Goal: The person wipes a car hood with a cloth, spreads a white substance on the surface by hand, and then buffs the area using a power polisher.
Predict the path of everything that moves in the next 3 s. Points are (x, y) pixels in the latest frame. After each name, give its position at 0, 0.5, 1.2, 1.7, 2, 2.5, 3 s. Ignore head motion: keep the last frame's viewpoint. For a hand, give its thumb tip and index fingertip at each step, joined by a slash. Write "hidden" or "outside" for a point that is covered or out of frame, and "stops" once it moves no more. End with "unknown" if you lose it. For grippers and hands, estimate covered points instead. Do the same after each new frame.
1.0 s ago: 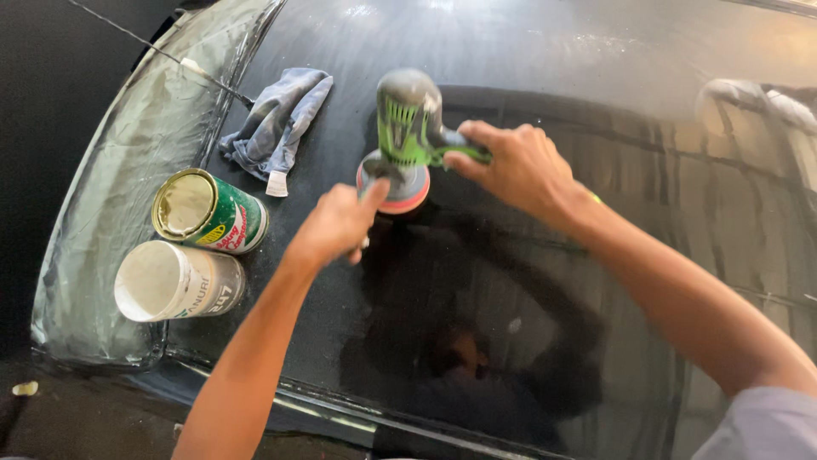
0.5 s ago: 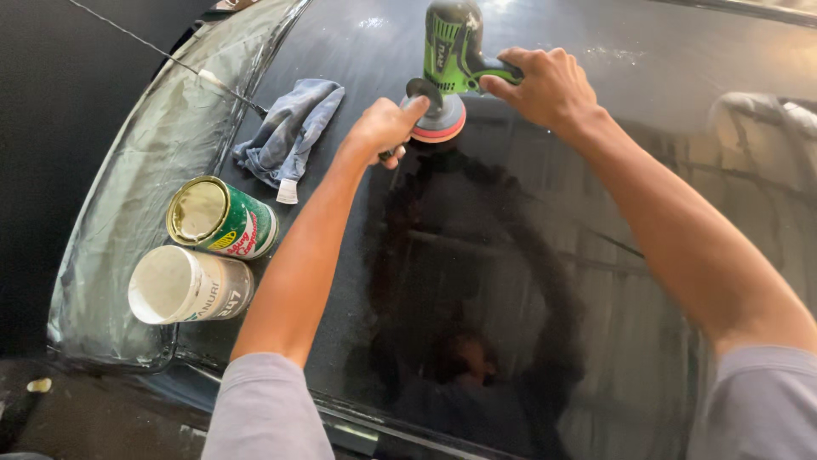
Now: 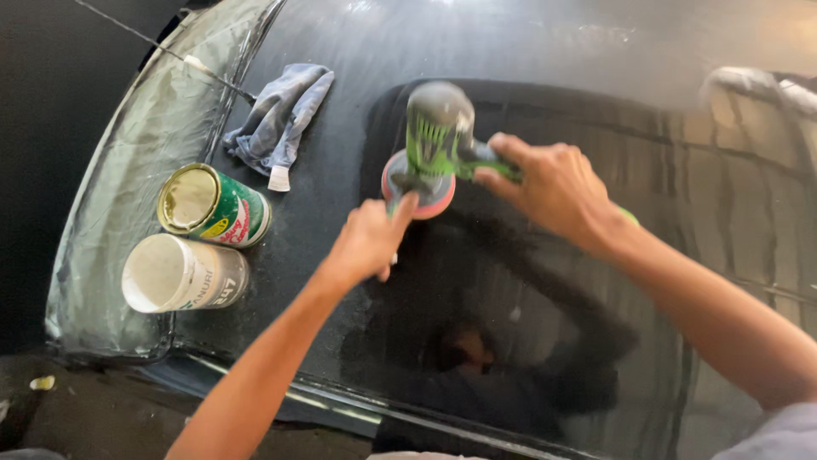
green and black power polisher: (434, 146) (440, 138) (488, 74) (528, 194) (590, 113) (498, 55) (526, 47)
left hand: (415, 197)/(393, 244) (419, 180)/(401, 223) (464, 113)/(439, 153) (505, 238)/(477, 274) (551, 144)/(499, 163) (465, 81)/(419, 122) (491, 71)/(443, 111)
right hand: (482, 176)/(491, 147) (484, 158)/(494, 130) (529, 97)/(544, 71) (581, 232)/(591, 194) (618, 158)/(639, 122) (525, 87)/(537, 56) (555, 77)/(568, 44)

